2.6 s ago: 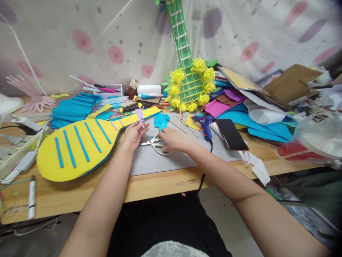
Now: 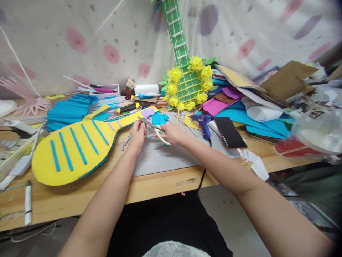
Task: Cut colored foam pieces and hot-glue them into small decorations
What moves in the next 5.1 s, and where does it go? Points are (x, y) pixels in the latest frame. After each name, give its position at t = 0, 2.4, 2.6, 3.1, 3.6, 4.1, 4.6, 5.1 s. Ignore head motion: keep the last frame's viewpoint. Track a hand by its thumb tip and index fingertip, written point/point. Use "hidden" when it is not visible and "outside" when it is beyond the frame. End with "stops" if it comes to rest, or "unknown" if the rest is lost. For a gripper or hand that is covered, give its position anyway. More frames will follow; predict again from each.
lilac paper piece: (148, 113) (147, 122) stops
short lilac-wrapped stick: (144, 121) (143, 128) (143, 128) (144, 127) (145, 127) stops
left hand: (147, 122)/(145, 125) (147, 129)/(145, 130) (147, 129)/(145, 130) (148, 128)/(146, 129) (149, 129)/(148, 132) stops
right hand: (152, 135)/(161, 133) (155, 138)/(163, 135) (155, 139)/(163, 136) (156, 136)/(164, 136) (156, 141)/(162, 137) (157, 138)/(164, 138) (156, 141)/(163, 138) (157, 138)/(164, 138)

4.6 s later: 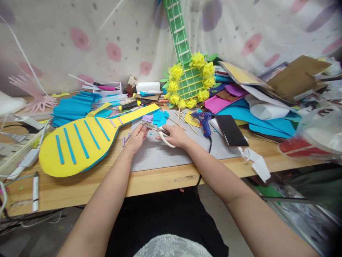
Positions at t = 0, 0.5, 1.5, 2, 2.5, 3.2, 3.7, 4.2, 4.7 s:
white-handled scissors: (159, 131) (159, 130) (160, 130) (160, 131) (166, 123) (169, 120) (169, 126) stops
lilac paper piece: (148, 119) (148, 119) (148, 119) (148, 119) (148, 119) (148, 119) (148, 119) (150, 118) (148, 108)
short lilac-wrapped stick: (146, 126) (146, 125) (146, 125) (146, 126) (143, 121) (128, 129) hidden hidden hidden
left hand: (149, 125)/(147, 131) (148, 125)/(149, 130) (148, 126)/(149, 129) (148, 126)/(148, 132) (141, 121)/(142, 121) (126, 134)/(127, 131) (132, 130)/(130, 129) (145, 119)/(149, 115) (149, 110)/(148, 107)
right hand: (155, 138)/(163, 135) (156, 135)/(163, 135) (156, 136)/(164, 135) (156, 138)/(163, 135) (161, 127)/(167, 129) (165, 124)/(170, 126) (169, 130)/(172, 129) (169, 133)/(170, 130) (171, 129)/(171, 127)

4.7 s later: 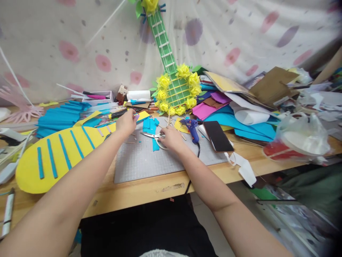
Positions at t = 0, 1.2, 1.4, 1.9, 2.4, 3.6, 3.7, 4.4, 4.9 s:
lilac paper piece: (136, 117) (125, 135) (124, 135) (124, 136) (116, 132) (129, 133) stops
short wooden stick: hidden hidden hidden hidden (131, 135) (136, 130) stops
left hand: (138, 118)/(137, 115) (123, 135)/(122, 128) (120, 137)/(120, 129) (125, 134)/(122, 132) (120, 129)/(116, 129) (136, 137)/(132, 129) (136, 138)/(132, 129) (133, 136)/(131, 132) (130, 133)/(131, 135)
right hand: (160, 137)/(160, 134) (134, 127)/(139, 128) (133, 128)/(139, 126) (133, 132)/(137, 129) (134, 138)/(135, 139) (134, 134)/(136, 129) (134, 135)/(134, 130) (139, 126)/(142, 126) (137, 127)/(139, 128)

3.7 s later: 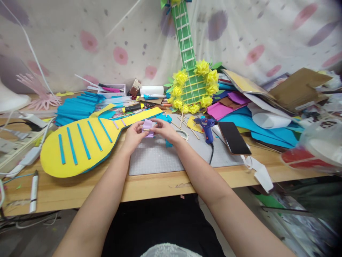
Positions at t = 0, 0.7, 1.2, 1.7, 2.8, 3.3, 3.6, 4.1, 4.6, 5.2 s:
left hand: (151, 132)/(147, 123) (148, 130)/(145, 126) (144, 127)/(144, 129) (146, 126)/(144, 127) (147, 129)/(146, 125) (146, 125)/(145, 125) stops
right hand: (149, 129)/(149, 125) (155, 120)/(157, 121) (153, 122)/(154, 122) (159, 118)/(161, 119) (152, 124)/(153, 125) (148, 126)/(149, 127) (150, 123)/(153, 125) (149, 124)/(155, 122) stops

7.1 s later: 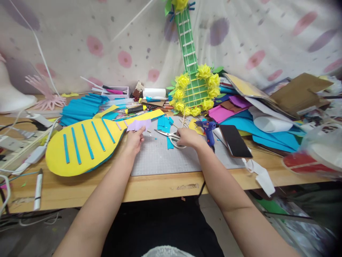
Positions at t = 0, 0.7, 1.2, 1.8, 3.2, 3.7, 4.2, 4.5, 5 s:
white-handled scissors: (169, 136) (169, 126) (170, 128) (174, 129) (169, 131) (167, 136) stops
lilac paper piece: (139, 126) (139, 117) (150, 116) (152, 117) (147, 123) (147, 125) (148, 129) stops
short wooden stick: hidden hidden hidden hidden hidden (158, 129) (151, 122) (158, 130) (155, 132)
left hand: (148, 126)/(141, 128) (145, 118)/(143, 120) (154, 116)/(152, 119) (155, 118)/(153, 120) (153, 125)/(148, 125) (152, 131)/(145, 125) (150, 133)/(147, 127) (150, 132)/(150, 128) (152, 129)/(151, 127)
right hand: (180, 142)/(178, 137) (160, 132)/(164, 132) (160, 130)/(164, 137) (163, 128)/(166, 138) (167, 135)/(170, 133) (159, 129)/(158, 128) (153, 120)/(154, 121) (161, 128)/(161, 128) (156, 132)/(157, 130)

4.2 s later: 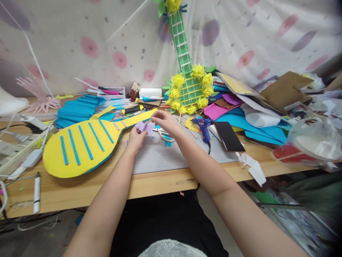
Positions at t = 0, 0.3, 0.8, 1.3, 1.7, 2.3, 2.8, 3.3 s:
lilac paper piece: (146, 128) (146, 128) (148, 127) (149, 127) (150, 126) (154, 134) stops
short wooden stick: (149, 121) (156, 128) (153, 131) (153, 130) (151, 132) (148, 128) (147, 128) (145, 127)
left hand: (148, 132)/(145, 126) (148, 131)/(147, 127) (150, 128)/(149, 126) (155, 132)/(151, 127) (150, 129)/(144, 127) (149, 131)/(148, 126) (148, 124)/(147, 127) (142, 124)/(143, 126)
right hand: (151, 119)/(151, 120) (159, 126)/(159, 126) (154, 130)/(155, 129) (155, 131)/(157, 125) (155, 129)/(155, 128) (161, 124)/(162, 125) (165, 121)/(165, 119) (200, 129)/(204, 123)

